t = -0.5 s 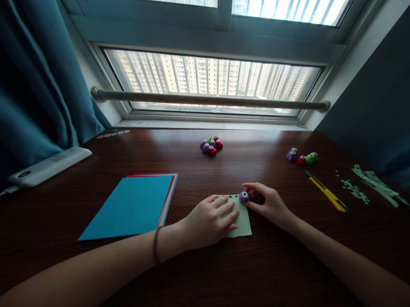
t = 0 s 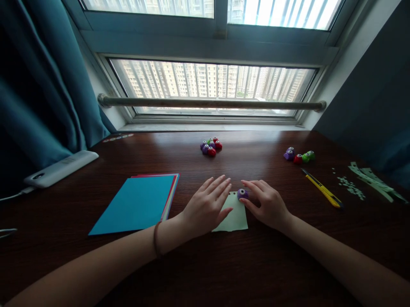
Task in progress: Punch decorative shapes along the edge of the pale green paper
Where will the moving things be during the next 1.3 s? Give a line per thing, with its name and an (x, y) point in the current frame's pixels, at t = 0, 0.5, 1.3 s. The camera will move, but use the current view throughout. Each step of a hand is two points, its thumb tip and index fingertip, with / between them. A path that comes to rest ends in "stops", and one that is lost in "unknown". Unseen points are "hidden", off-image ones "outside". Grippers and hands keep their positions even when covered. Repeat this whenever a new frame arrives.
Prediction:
left hand: (231, 208)/(234, 187) (236, 201)/(250, 187) (241, 206)/(248, 191)
right hand: (244, 199)/(242, 182) (245, 200)/(241, 195) (252, 204)/(240, 191)

